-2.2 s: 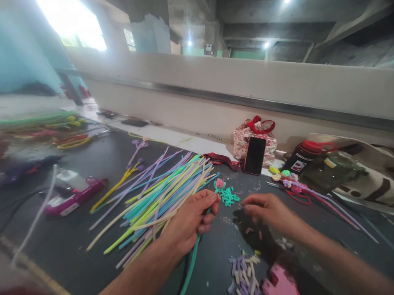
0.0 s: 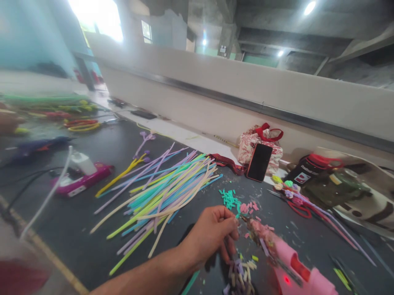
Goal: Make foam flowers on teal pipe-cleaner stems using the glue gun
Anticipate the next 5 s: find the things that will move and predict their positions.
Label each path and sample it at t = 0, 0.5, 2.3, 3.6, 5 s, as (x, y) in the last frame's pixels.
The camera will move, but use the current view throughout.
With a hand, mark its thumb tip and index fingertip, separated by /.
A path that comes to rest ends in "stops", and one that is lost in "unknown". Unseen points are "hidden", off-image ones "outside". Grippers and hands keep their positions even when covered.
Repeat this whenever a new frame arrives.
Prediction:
pink hot glue gun: (288, 262) (292, 264) (282, 271) stops
pink foam flower on teal pipe-cleaner stem: (222, 241) (222, 242) (216, 220) stops
left hand: (242, 222)/(237, 228) (242, 222)/(238, 228) (229, 201)/(227, 211) (231, 204)/(226, 211) (232, 199)/(229, 214)
right hand: (250, 217)/(240, 238) (253, 217)/(243, 238) (290, 245)/(279, 239) (240, 206)/(236, 206) (232, 204)/(234, 212)

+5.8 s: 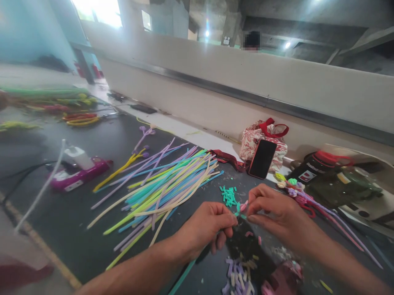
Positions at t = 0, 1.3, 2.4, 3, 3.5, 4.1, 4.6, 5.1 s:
pink foam flower on teal pipe-cleaner stem: (222, 229) (221, 232) (225, 223) (221, 215) (226, 209) (225, 209) stops
left hand: (238, 220)/(235, 228) (239, 224)/(235, 231) (234, 209)/(237, 219) (235, 207)/(235, 211) (234, 203)/(233, 210) (232, 202)/(232, 209) (228, 202)/(228, 209) (228, 202)/(227, 207)
right hand: (252, 216)/(250, 222) (250, 211)/(247, 216) (266, 210)/(262, 219) (244, 212)/(234, 208) (239, 198)/(233, 197) (237, 199)/(230, 198) (236, 199)/(231, 208) (236, 202)/(229, 211)

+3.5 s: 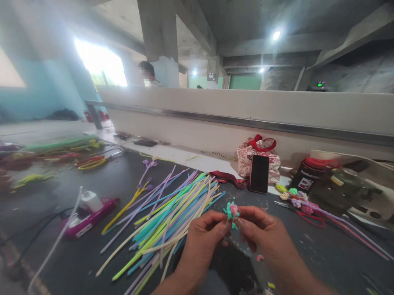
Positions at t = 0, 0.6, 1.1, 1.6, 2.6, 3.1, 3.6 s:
pink foam flower on teal pipe-cleaner stem: (227, 229) (226, 230) (226, 230) (225, 230) (218, 236) (223, 245) (230, 254)
left hand: (233, 222)/(234, 230) (231, 222)/(234, 229) (229, 223)/(230, 229) (229, 222)/(229, 229) (223, 219)/(227, 225) (229, 224)/(235, 231) (240, 231)/(242, 242)
right hand: (235, 217)/(232, 216) (235, 218)/(229, 218) (235, 218)/(233, 229) (236, 222)/(231, 232) unknown

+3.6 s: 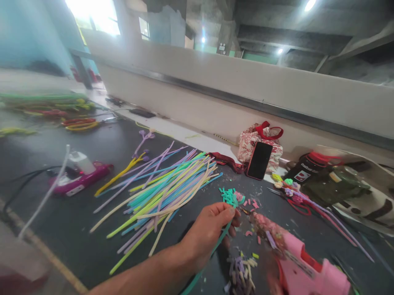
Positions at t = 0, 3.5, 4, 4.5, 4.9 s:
pink hot glue gun: (294, 258) hidden hidden (268, 261) (268, 261)
pink foam flower on teal pipe-cleaner stem: (225, 229) (228, 232) (213, 220) (215, 216) (214, 209)
left hand: (239, 211)/(238, 221) (242, 216)/(239, 224) (226, 197)/(228, 202) (224, 193)/(227, 200) (221, 190)/(225, 197)

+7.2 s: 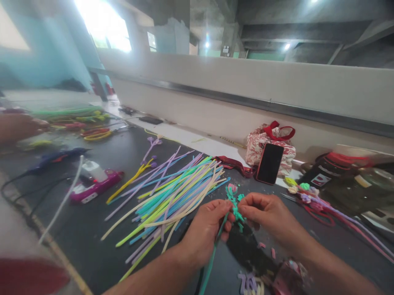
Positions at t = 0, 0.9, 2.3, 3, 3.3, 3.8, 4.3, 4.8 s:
pink foam flower on teal pipe-cleaner stem: (223, 224) (229, 241) (227, 242) (228, 238) (229, 236) (231, 236) (233, 237) (238, 222)
small teal foam piece: (239, 199) (253, 228) (250, 227) hidden hidden hidden hidden hidden
left hand: (232, 203)/(233, 212) (241, 234)/(240, 240) (242, 237)/(240, 243) (241, 230)/(242, 238) (240, 227)/(241, 239) (239, 228)/(236, 246) (241, 228)/(240, 247) (247, 222)/(243, 230)
right hand: (239, 208)/(242, 215) (257, 226)/(261, 234) (256, 222)/(260, 230) (259, 220)/(250, 222) (267, 215)/(258, 214) (255, 229)/(243, 221) (256, 230)/(245, 226) (289, 216)/(281, 197)

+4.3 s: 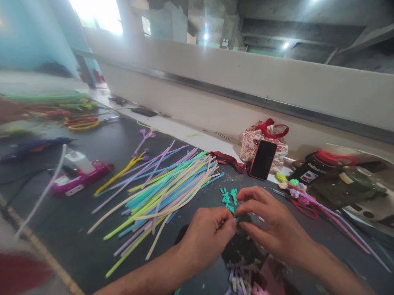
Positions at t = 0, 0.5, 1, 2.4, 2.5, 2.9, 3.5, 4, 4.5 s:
pink foam flower on teal pipe-cleaner stem: (224, 229) (230, 215) (233, 223) (234, 228) (235, 229) (230, 243) (229, 237) (232, 240) (231, 242)
left hand: (233, 221)/(231, 239) (238, 214)/(234, 222) (246, 226)/(238, 232) (247, 227)/(239, 238) (247, 230)/(240, 241) (246, 238)/(240, 245) (245, 230)/(242, 241) (246, 229)/(243, 245) (247, 232)/(242, 247)
right hand: (247, 223)/(237, 219) (278, 210)/(272, 192) (258, 241)/(248, 200) (248, 241)/(243, 202) (247, 239)/(240, 208) (248, 240)/(241, 227) (257, 244)/(245, 197) (254, 244)/(241, 207) (248, 237)/(238, 211)

